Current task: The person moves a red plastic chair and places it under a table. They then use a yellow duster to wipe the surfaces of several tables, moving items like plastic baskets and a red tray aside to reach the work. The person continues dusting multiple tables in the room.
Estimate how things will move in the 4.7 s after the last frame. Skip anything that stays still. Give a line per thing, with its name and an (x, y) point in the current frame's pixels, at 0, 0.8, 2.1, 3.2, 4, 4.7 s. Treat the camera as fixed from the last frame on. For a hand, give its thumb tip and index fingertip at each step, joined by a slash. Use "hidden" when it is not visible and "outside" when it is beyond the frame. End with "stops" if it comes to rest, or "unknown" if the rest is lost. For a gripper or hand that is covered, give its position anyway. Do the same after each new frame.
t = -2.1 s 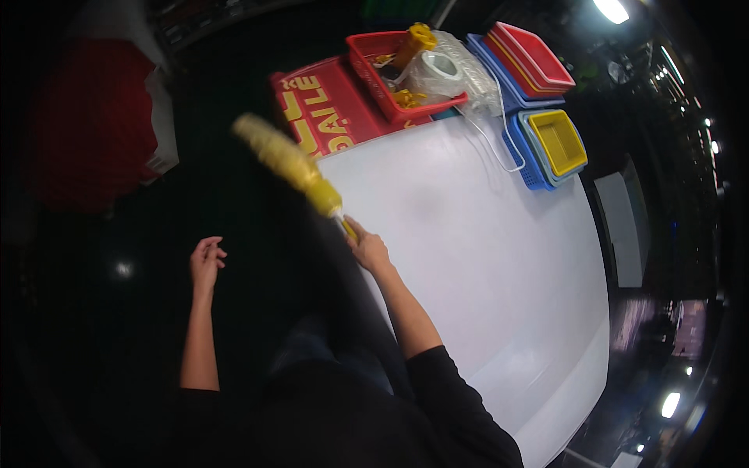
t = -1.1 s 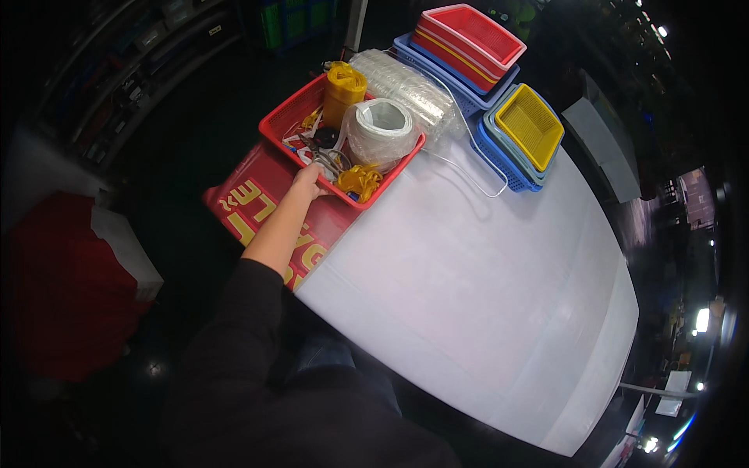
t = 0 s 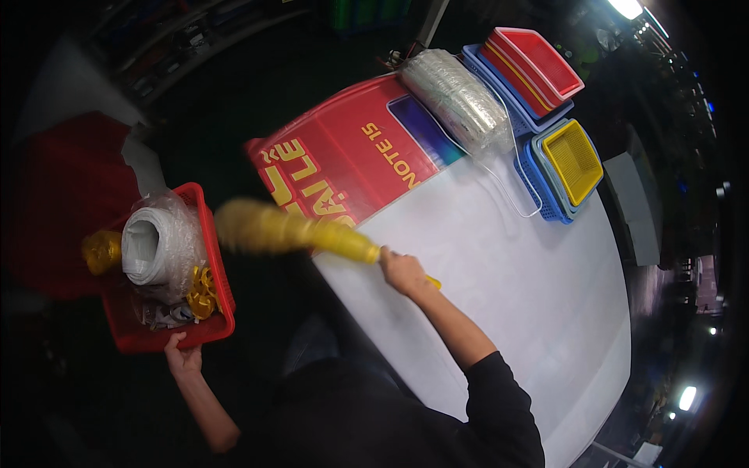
yellow duster: (322, 236) (427, 182) (478, 378) (473, 407) outside outside
red tray with bag rolls: (170, 271) (163, 274) (408, 126) (441, 172) stops
left hand: (182, 334)/(177, 325) (178, 331)/(176, 325) (369, 140)/(363, 145) (520, 410)/(528, 406) outside outside
right hand: (386, 260)/(392, 254) (425, 240)/(434, 242) (406, 415)/(416, 414) (448, 440)/(460, 429) outside outside

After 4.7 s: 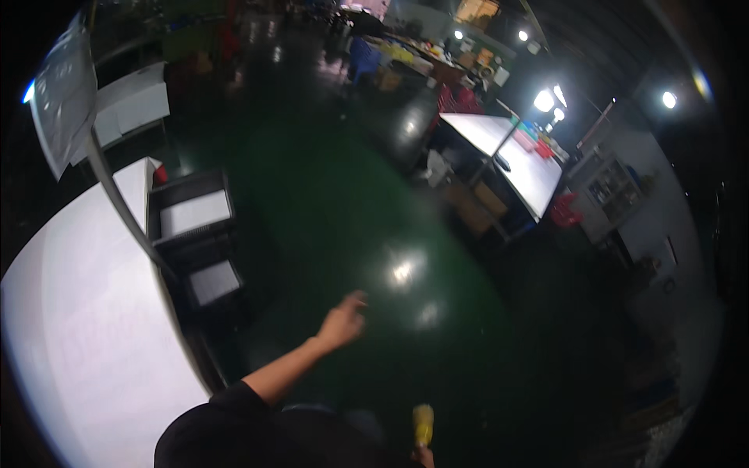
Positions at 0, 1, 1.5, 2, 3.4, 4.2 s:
yellow duster: (423, 431) (332, 144) (189, 90) (143, 83) (134, 107) (130, 79)
left hand: (349, 320)/(352, 298) (281, 111)/(282, 109) (199, 92)/(199, 104) (153, 80)/(158, 83) (102, 109)/(103, 114) (84, 120)/(81, 127)
right hand: (412, 442)/(410, 444) (350, 165)/(351, 166) (225, 90)/(224, 89) (164, 83)/(164, 87) (151, 95)/(153, 94) (133, 85)/(134, 86)

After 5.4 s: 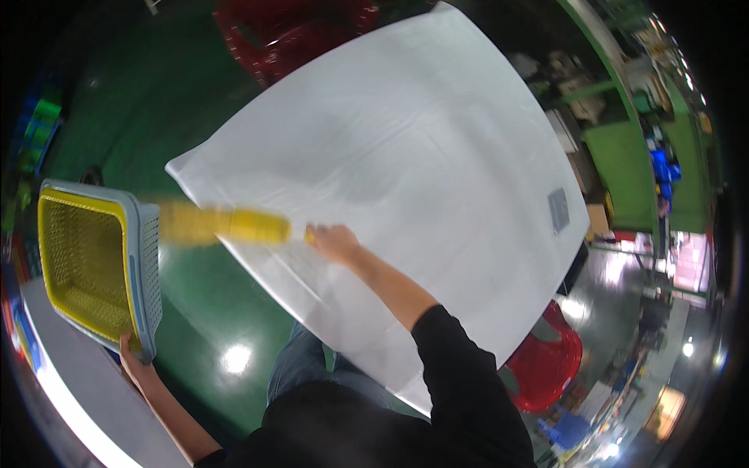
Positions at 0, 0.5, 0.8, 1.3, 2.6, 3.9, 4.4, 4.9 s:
yellow duster: (234, 225) (507, 308) (500, 379) (443, 384) (393, 435) (323, 98) outside (390, 39)
nested yellow and pale blue baskets: (99, 267) (211, 189) (254, 184) (261, 193) stops
left hand: (125, 333)/(129, 330) (193, 261)/(193, 262) (232, 242)/(222, 240) (222, 241)/(210, 236) (119, 317)/(123, 315) outside outside outside
right hand: (312, 241)/(316, 231) (466, 332)/(466, 330) (442, 388)/(441, 385) (396, 415)/(388, 413) (372, 392)/(357, 391) (296, 90)/(296, 92) outside (386, 37)/(384, 33)

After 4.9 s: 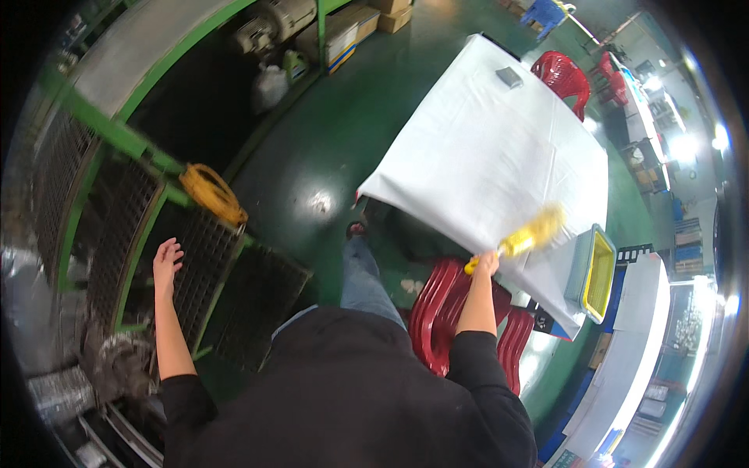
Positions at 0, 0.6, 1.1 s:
yellow duster: (518, 241) (435, 94) (468, 124)
left hand: (172, 247)/(173, 239) (310, 95)/(312, 94) (306, 33)/(308, 36)
right hand: (492, 246)/(484, 249) (425, 149)/(430, 157) (436, 140)/(430, 146)

